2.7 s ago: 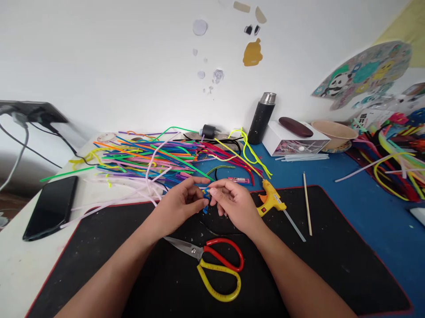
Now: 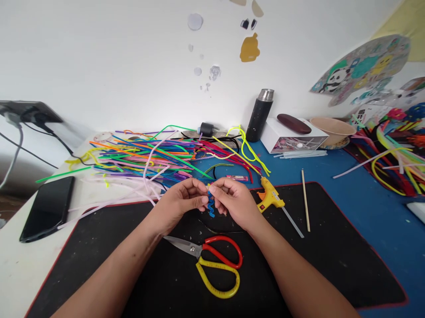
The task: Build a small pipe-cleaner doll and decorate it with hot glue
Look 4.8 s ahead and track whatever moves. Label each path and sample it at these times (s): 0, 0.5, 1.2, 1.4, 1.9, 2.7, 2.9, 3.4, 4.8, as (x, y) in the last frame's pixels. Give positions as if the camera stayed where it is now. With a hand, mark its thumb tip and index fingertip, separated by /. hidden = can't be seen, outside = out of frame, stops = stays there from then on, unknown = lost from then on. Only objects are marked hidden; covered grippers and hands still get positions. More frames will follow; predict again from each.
blue wavy pipe cleaner: (211, 204) (212, 204) (212, 204) (210, 201) (205, 188) (197, 193) (195, 193) (195, 195) (188, 190)
yellow hot glue gun: (270, 195) (270, 195) (270, 195) (270, 195) (270, 195) (265, 193) (265, 194) (265, 194) (210, 156)
left hand: (213, 199)/(206, 193) (214, 198)/(209, 195) (214, 199)/(207, 202) (214, 197)/(206, 199) (200, 185)/(194, 188) (197, 184)/(192, 190) (195, 185)/(191, 189) (197, 188)/(193, 192) (188, 182)/(185, 186)
right hand: (208, 186)/(210, 193) (209, 186)/(211, 192) (209, 186)/(210, 193) (211, 183)/(212, 190) (231, 190)/(232, 197) (257, 199)/(264, 200) (260, 198)/(260, 200) (250, 208)/(254, 202) (204, 179)/(210, 179)

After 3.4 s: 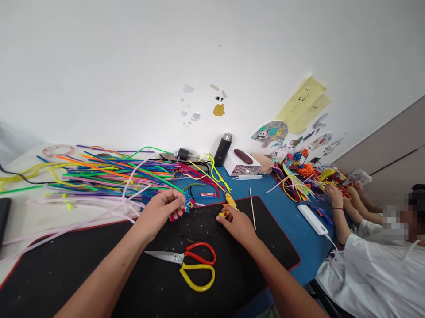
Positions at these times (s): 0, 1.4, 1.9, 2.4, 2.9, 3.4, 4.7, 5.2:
blue wavy pipe cleaner: (187, 204) (184, 200) (181, 198) (189, 203) (173, 188) (164, 187) (171, 191) (172, 192)
yellow hot glue gun: (230, 203) (201, 175) (201, 173) (209, 177) (205, 177) (200, 182) (198, 189) (198, 188)
left hand: (191, 197)/(183, 203) (186, 193)/(179, 198) (182, 191)/(179, 195) (189, 196)/(185, 200) (175, 183)/(169, 190) (166, 181)/(160, 188) (173, 187)/(167, 193) (172, 187)/(167, 194)
right hand: (219, 217)/(221, 213) (193, 192)/(195, 193) (195, 187)/(203, 192) (199, 190)/(194, 192) (196, 189)/(191, 185) (195, 188)/(190, 197) (191, 195)/(196, 215) (191, 195)/(196, 214)

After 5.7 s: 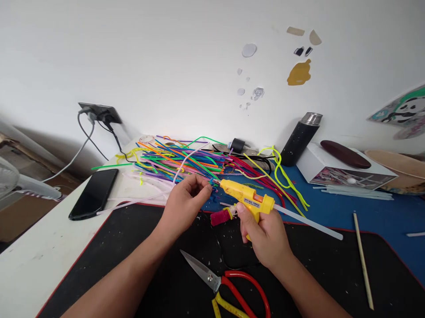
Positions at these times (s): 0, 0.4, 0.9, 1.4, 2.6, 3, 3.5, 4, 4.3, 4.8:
blue wavy pipe cleaner: (213, 190) (214, 190) (214, 191) (214, 191) (214, 190) (214, 190) (214, 189) (211, 185) (206, 182) (212, 184)
left hand: (214, 186)/(208, 191) (214, 186)/(208, 191) (214, 186)/(208, 191) (215, 185)/(208, 191) (216, 185)/(208, 192) (217, 186)/(209, 192) (215, 186)/(208, 192) (210, 181)/(205, 187) (207, 178)/(201, 185) (213, 183)/(207, 188)
right hand: (237, 203)/(242, 231) (236, 206)/(238, 226) (236, 206)/(237, 224) (235, 206)/(238, 226) (237, 204)/(236, 221) (237, 204)/(235, 219) (237, 204)/(234, 218) (237, 203)/(234, 215) (234, 207)/(240, 227) (234, 207)/(242, 228)

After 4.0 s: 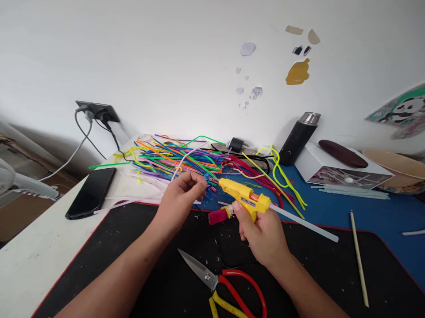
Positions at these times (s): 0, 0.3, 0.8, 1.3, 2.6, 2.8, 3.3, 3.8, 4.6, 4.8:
right hand: (235, 202)/(232, 214) (232, 206)/(237, 226) (231, 205)/(239, 226) (232, 206)/(239, 228) (232, 205)/(242, 228) (231, 205)/(237, 226) (231, 206)/(236, 226) (231, 205)/(238, 228) (232, 205)/(238, 225) (233, 204)/(237, 223)

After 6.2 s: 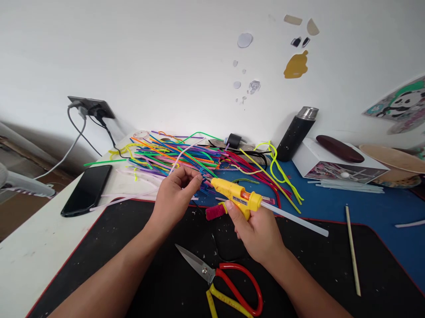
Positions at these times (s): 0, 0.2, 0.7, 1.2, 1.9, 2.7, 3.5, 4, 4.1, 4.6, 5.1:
blue wavy pipe cleaner: (205, 178) (205, 179) (203, 182) (235, 223) (197, 176) (204, 180) stops
yellow hot glue gun: (237, 196) (237, 196) (262, 183) (261, 180) (270, 178) (240, 196) (240, 197) (238, 199) (238, 199) (240, 197) (241, 197)
left hand: (205, 176)/(199, 182) (205, 175)/(198, 182) (203, 175)/(199, 182) (234, 215)/(229, 222) (199, 171)/(195, 177) (202, 176)/(198, 181) stops
right hand: (226, 201)/(233, 223) (226, 201)/(234, 224) (254, 184)/(240, 197) (268, 176)/(241, 176) (275, 173)/(251, 185) (231, 201)/(228, 219) (230, 202)/(225, 215) (229, 203)/(235, 229) (229, 203)/(235, 228) (230, 202)/(232, 222) (232, 202)/(226, 215)

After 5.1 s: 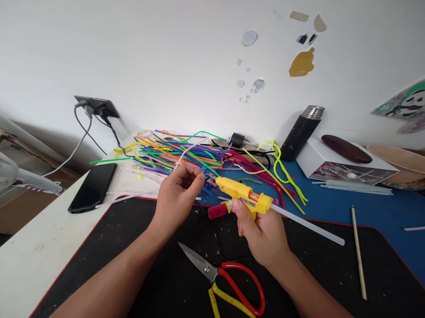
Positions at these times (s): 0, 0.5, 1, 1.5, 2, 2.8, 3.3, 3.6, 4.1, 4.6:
blue wavy pipe cleaner: (207, 177) (206, 176) (206, 176) (205, 176) (206, 179) (201, 170) stops
right hand: (235, 201)/(229, 214) (234, 201)/(234, 221) (231, 203)/(232, 222) (233, 203)/(236, 224) (230, 204)/(236, 228) stops

